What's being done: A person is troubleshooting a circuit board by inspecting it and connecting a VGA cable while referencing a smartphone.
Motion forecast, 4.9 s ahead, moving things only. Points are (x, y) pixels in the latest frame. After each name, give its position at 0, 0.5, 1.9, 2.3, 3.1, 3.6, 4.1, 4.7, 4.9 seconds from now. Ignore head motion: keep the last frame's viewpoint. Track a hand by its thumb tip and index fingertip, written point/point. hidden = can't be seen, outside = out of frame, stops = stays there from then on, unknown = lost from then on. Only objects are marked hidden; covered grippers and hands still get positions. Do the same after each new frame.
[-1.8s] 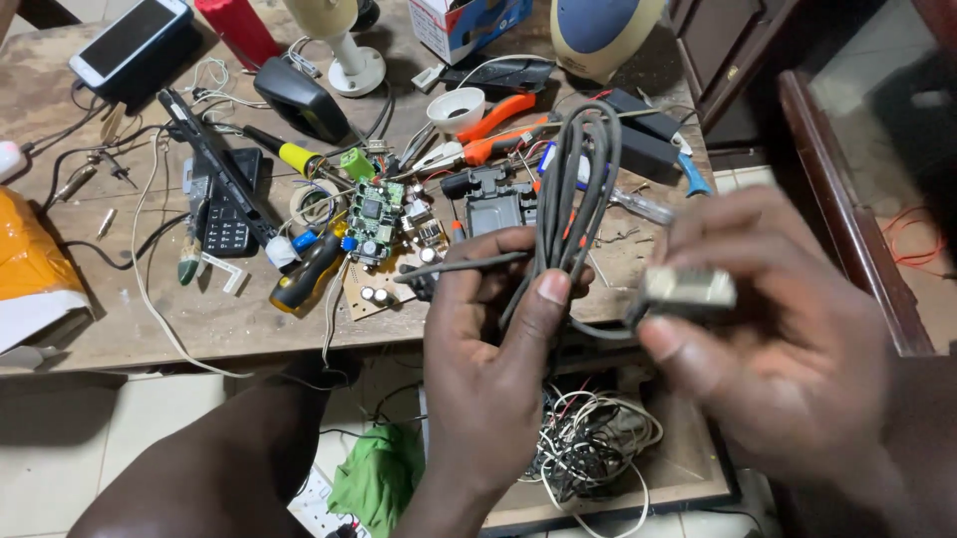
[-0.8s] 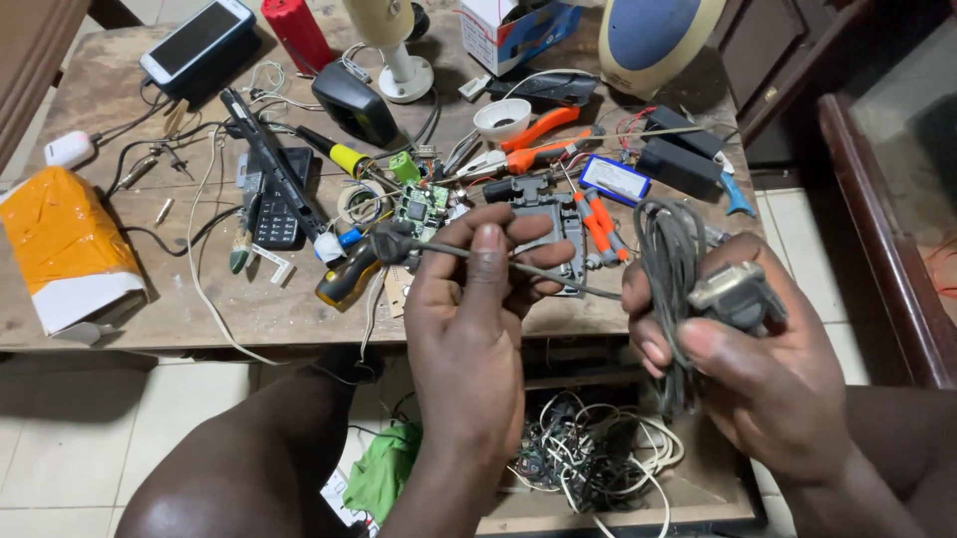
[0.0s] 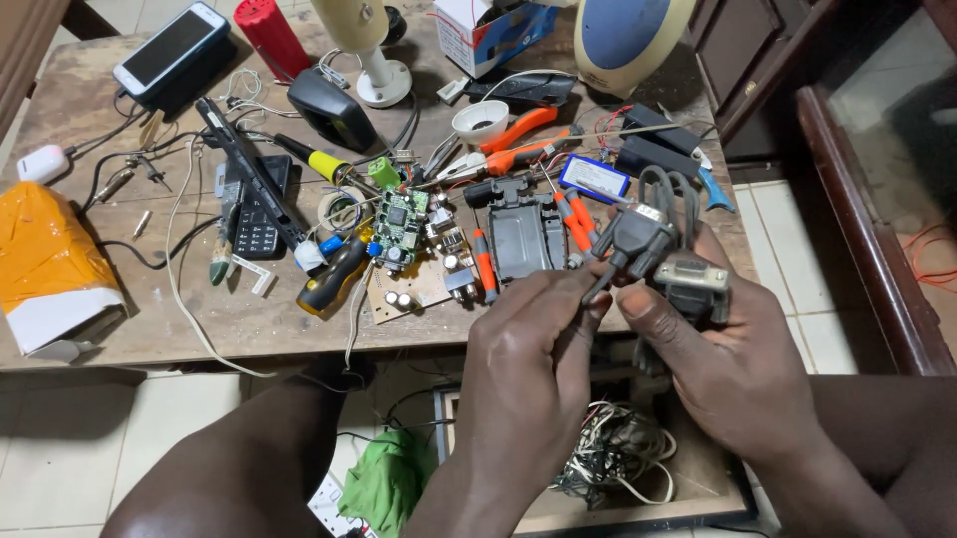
coiled gray VGA cable: (665, 254) (676, 261) (679, 248) (720, 226) (665, 261) (644, 272) (621, 286) (648, 267) (652, 267)
green circuit board: (401, 227) (401, 227) (401, 227) (401, 227) (396, 211) (402, 212) (469, 263) (467, 255) (462, 254)
left hand: (588, 320)/(605, 274) (636, 328)/(639, 314) (638, 365)/(650, 315) (399, 261)/(394, 233) (413, 237)/(362, 173) (415, 213)/(397, 189) (463, 241)/(469, 236) (469, 245)/(443, 221) (474, 244)/(430, 209)
right hand: (631, 301)/(621, 235) (720, 281)/(639, 247) (654, 332)/(637, 301) (710, 293)/(698, 263) (628, 340)/(614, 330) (607, 356)/(590, 343) (583, 369)/(572, 355) (608, 343)/(593, 325) (611, 343)/(596, 328)

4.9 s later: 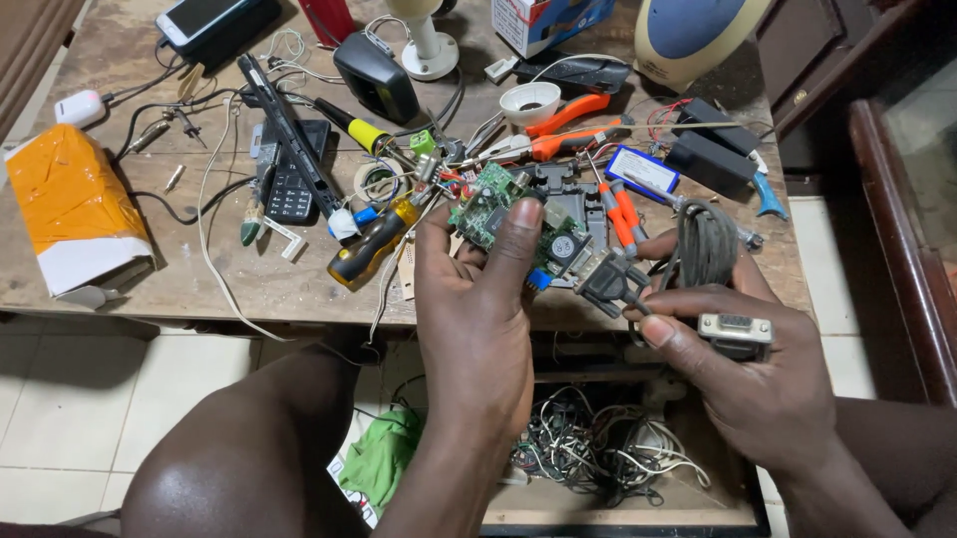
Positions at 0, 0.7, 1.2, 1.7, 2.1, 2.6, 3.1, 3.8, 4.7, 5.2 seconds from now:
coiled gray VGA cable: (703, 262) (731, 245) (754, 241) (762, 244) (777, 234) (820, 225) (848, 236) (814, 243) (764, 248) (758, 256)
green circuit board: (516, 229) (561, 215) (562, 220) (565, 229) (559, 221) (599, 260) (590, 297) (610, 294) (573, 233) (564, 229)
left hand: (527, 221)/(476, 184) (606, 270)/(524, 187) (607, 265)/(530, 195) (609, 271)/(521, 205) (592, 277)/(522, 179) (592, 238)/(611, 233) (651, 309)/(650, 292) (641, 295)/(649, 282) (590, 263)/(534, 202) (601, 262)/(526, 193)
right hand: (651, 336)/(635, 320) (672, 317)/(670, 311) (682, 315)/(687, 307) (687, 316)/(694, 314) (710, 312)/(705, 302) (778, 301)/(745, 295) (782, 318)/(764, 299) (773, 331)/(747, 317) (694, 322)/(691, 312) (681, 324)/(684, 312)

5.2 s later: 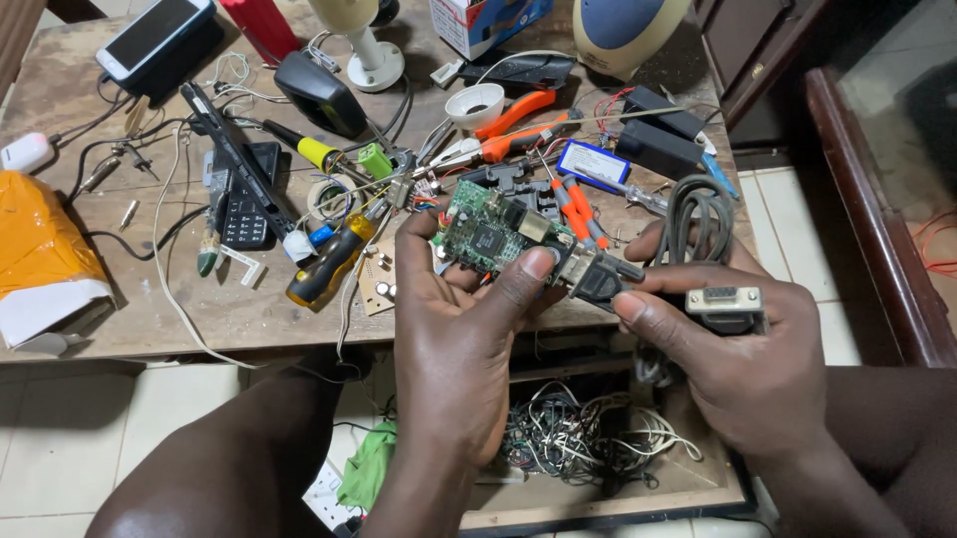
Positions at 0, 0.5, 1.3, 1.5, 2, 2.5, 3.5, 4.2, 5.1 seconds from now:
coiled gray VGA cable: (694, 242) (695, 251) (675, 253) (678, 248) (658, 255) (603, 279) (508, 398) (568, 383) (577, 383)
green circuit board: (496, 236) (502, 241) (494, 235) (514, 229) (503, 223) (498, 246) (454, 256) (483, 258) (510, 247)
left hand: (537, 266)/(463, 201) (551, 271)/(459, 197) (507, 247)/(497, 213) (528, 256)/(511, 199) (538, 261)/(479, 166) (470, 244)/(461, 176) (462, 235)/(458, 227) (518, 253)/(470, 218) (566, 290)/(508, 212)
right hand: (628, 317)/(631, 304) (634, 310)/(634, 297) (626, 334)/(614, 303) (655, 322)/(634, 295) (618, 344)/(609, 313) (548, 372)/(546, 342) (529, 457)/(526, 394) (595, 344)/(578, 326) (616, 328)/(606, 317)

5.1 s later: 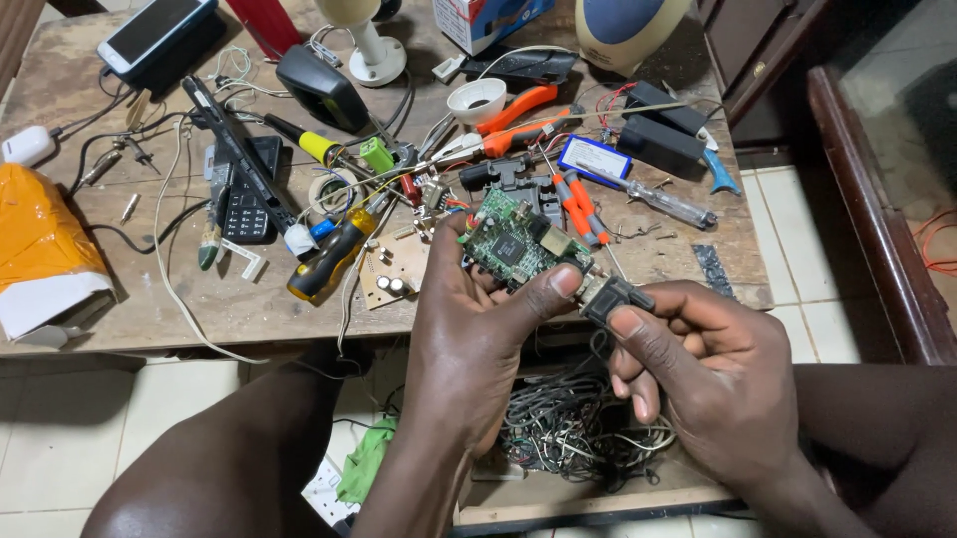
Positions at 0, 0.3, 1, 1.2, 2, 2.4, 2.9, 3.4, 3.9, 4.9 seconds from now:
coiled gray VGA cable: (583, 381) (587, 379) (577, 386) (571, 420) (536, 427) (525, 434) (525, 445) (590, 448) (653, 337) (617, 366)
green circuit board: (517, 244) (522, 245) (454, 226) (391, 215) (337, 201) (358, 205) (426, 236) (475, 270) (505, 312) (519, 337)
left hand: (573, 287)/(515, 209) (575, 293)/(513, 208) (494, 248)/(449, 196) (430, 230)/(381, 183) (376, 213)/(332, 165) (391, 218)/(351, 169) (378, 207)/(436, 187) (518, 257)/(524, 214) (554, 322)/(545, 310) (574, 348)/(557, 339)
right hand: (623, 325)/(612, 315) (623, 327)/(614, 317) (606, 399)/(595, 383) (611, 460)/(611, 436) (541, 444)/(530, 426) (526, 432)/(531, 427) (530, 431)/(527, 431) (592, 466)/(577, 445) (663, 320)/(634, 283) (623, 351)/(610, 324)

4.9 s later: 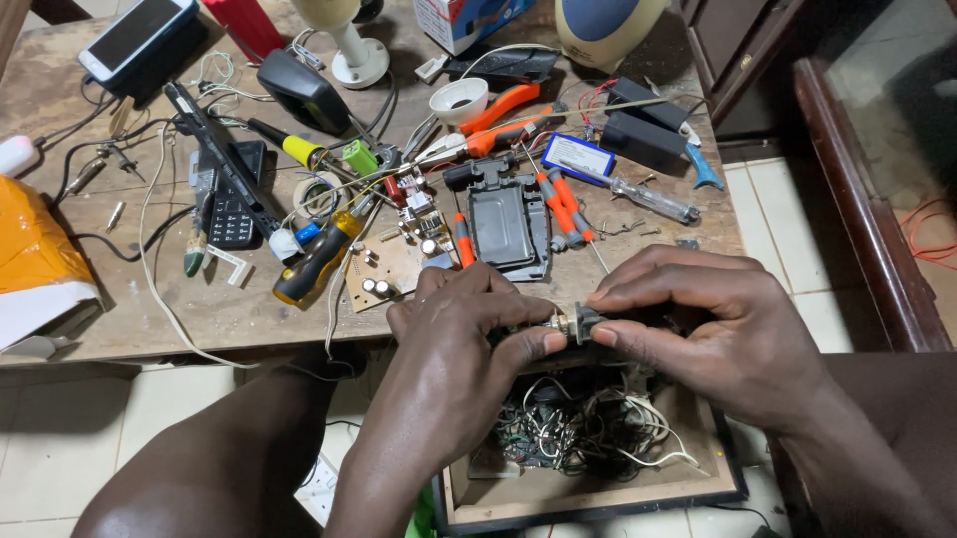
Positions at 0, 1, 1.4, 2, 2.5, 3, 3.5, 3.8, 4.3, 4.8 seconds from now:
coiled gray VGA cable: (606, 359) (610, 332) (617, 322) (628, 325) (611, 338) (608, 340) (606, 333) (604, 329) (614, 326) (620, 320)
green circuit board: (508, 332) (504, 334) (489, 319) (486, 317) (508, 335) (510, 339) (512, 339) (511, 332) (519, 334) (540, 313)
left hand: (563, 342)/(547, 334) (558, 342)/(539, 341) (541, 324)/(536, 322) (539, 322)/(533, 318) (555, 349)/(547, 341) (565, 352)/(550, 342) (562, 347)/(551, 340) (557, 344)/(547, 335) (561, 343)/(550, 333) (572, 304)/(577, 277)
right hand: (611, 344)/(598, 317) (613, 348)/(593, 300) (621, 345)/(595, 275) (621, 334)/(588, 280) (612, 342)/(588, 309) (605, 345)/(589, 317) (601, 340)/(584, 317) (602, 341)/(583, 318) (594, 349)/(587, 315) (572, 356)/(578, 314)

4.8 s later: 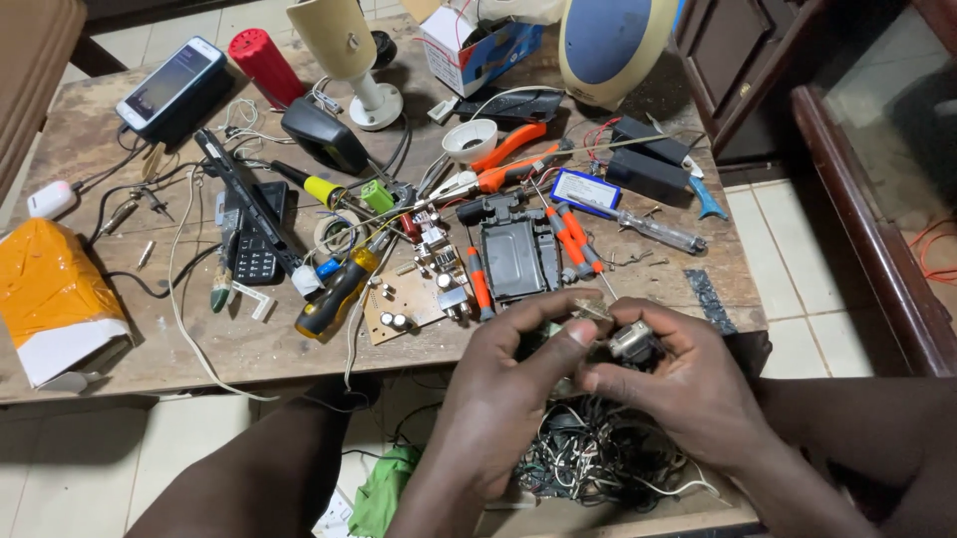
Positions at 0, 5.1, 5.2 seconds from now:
coiled gray VGA cable: (631, 347) hidden (731, 310)
green circuit board: (553, 341) hidden (649, 348)
left hand: (584, 333)/(588, 305) (152, 17)/outside (250, 59)/(224, 37)

